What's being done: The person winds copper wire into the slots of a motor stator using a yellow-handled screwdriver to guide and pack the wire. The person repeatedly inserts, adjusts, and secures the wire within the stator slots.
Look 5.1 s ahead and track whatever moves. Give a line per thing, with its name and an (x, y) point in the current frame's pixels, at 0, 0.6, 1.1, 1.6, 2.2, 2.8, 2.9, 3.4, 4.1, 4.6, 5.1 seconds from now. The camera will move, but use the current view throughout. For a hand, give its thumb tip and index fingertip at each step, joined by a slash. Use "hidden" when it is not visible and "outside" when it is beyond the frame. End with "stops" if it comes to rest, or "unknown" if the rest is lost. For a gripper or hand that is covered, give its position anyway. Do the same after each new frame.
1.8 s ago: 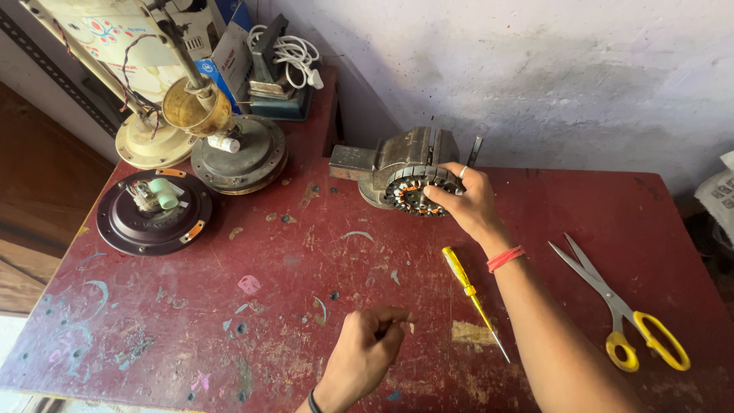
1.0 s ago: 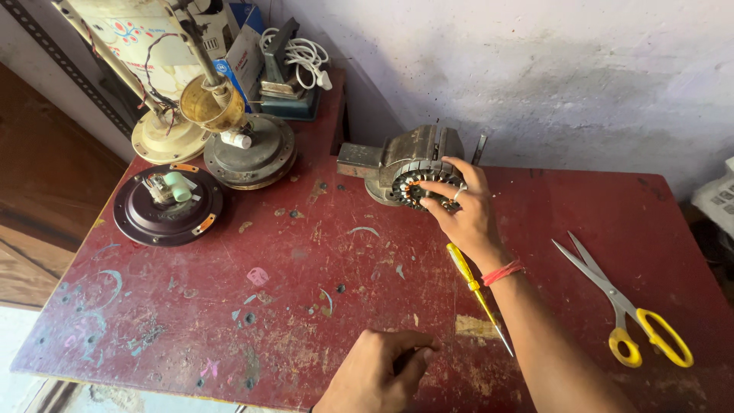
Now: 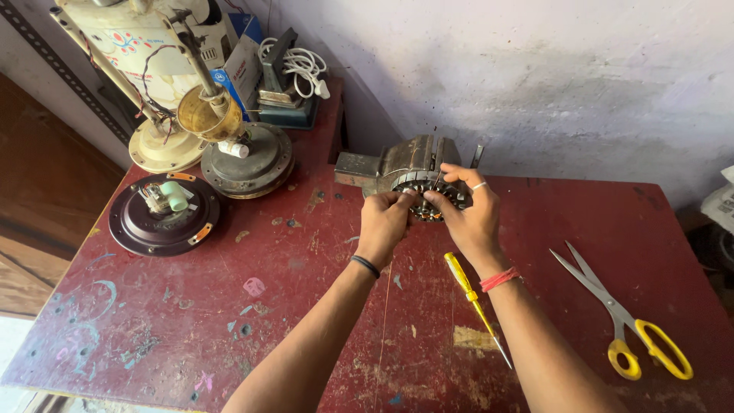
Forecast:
thin copper wire: (388, 287) (386, 293) (379, 293) (407, 248) (404, 249) (414, 257) (417, 261) (413, 274) (403, 265) (410, 280) (415, 291)
left hand: (410, 190)/(418, 205) (416, 200)/(422, 213) (417, 210)/(423, 222) (409, 235)/(413, 250) (402, 246)/(404, 261) (416, 258)/(416, 274) (418, 261)/(417, 278) (413, 277)/(412, 297) (398, 274)/(401, 288) (413, 302)/(411, 317) (417, 339)/(416, 342)
right hand: (428, 193)/(445, 178) (431, 187)/(434, 169) (428, 192)/(436, 170) (426, 191)/(430, 171) (423, 195)/(424, 176) (426, 197)/(427, 178) (427, 198)/(428, 179) (427, 202)/(428, 182) (426, 199)/(428, 183) (423, 196)/(427, 183) (427, 209)/(431, 191)

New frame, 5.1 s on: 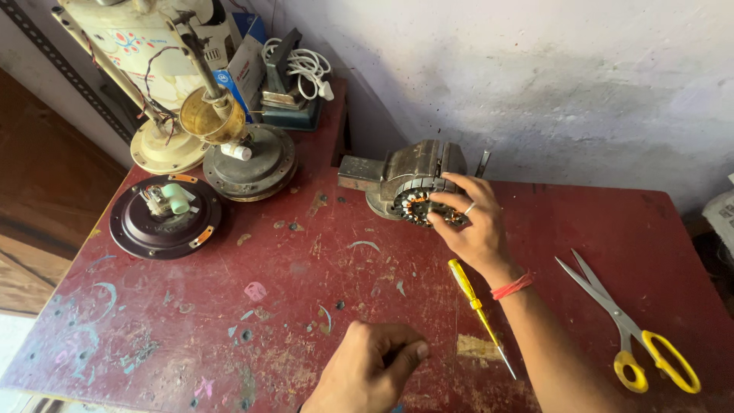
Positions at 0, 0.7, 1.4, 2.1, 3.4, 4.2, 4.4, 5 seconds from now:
thin copper wire: (422, 301) (410, 240) (395, 289) (376, 297) (415, 263) (412, 271) (414, 272) (409, 276)
left hand: (425, 350)/(423, 353) (411, 239)/(414, 262) (419, 194)/(429, 210) (423, 215)/(428, 233) (406, 274)/(420, 268) (392, 333)/(397, 327) (392, 335)/(394, 327) (391, 342)/(398, 335)
right hand: (433, 215)/(437, 197) (435, 206)/(437, 201) (435, 199)/(443, 178) (431, 208)/(434, 184) (430, 206)/(434, 190) (437, 201)/(435, 189) (440, 202)/(437, 191) (459, 215)/(470, 192)

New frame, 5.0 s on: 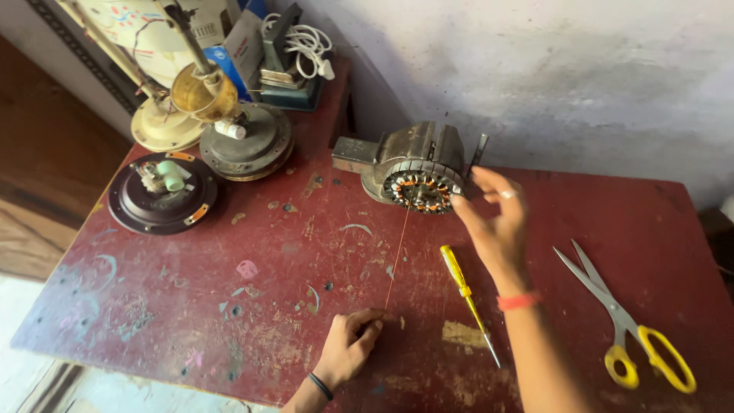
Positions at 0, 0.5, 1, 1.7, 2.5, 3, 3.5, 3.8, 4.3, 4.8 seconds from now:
yellow-handled screwdriver: (468, 297) (471, 303) (538, 302) (474, 246) (441, 244) (446, 251) (521, 317) (507, 289) (467, 303) (446, 307)
thin copper wire: (397, 260) (380, 280) (380, 280) (380, 280) (380, 280) (380, 280) (380, 280) (380, 280) (389, 263) (410, 271)
left hand: (377, 324)/(384, 318) (328, 210)/(329, 211) (340, 219)/(337, 219) (339, 218)/(335, 218) (338, 218)/(335, 219) (338, 218)/(336, 219) (342, 222)/(345, 222) (391, 219)/(403, 225) (404, 236)/(417, 237) (412, 268)/(423, 265)
right hand: (456, 203)/(470, 181) (467, 349)/(476, 339) (470, 302)/(478, 298) (446, 206)/(452, 208) (430, 199)/(435, 203) (431, 208)/(436, 213) (488, 258)/(495, 255) (495, 303)/(498, 300) (467, 311)/(478, 314) (423, 212)/(422, 188)

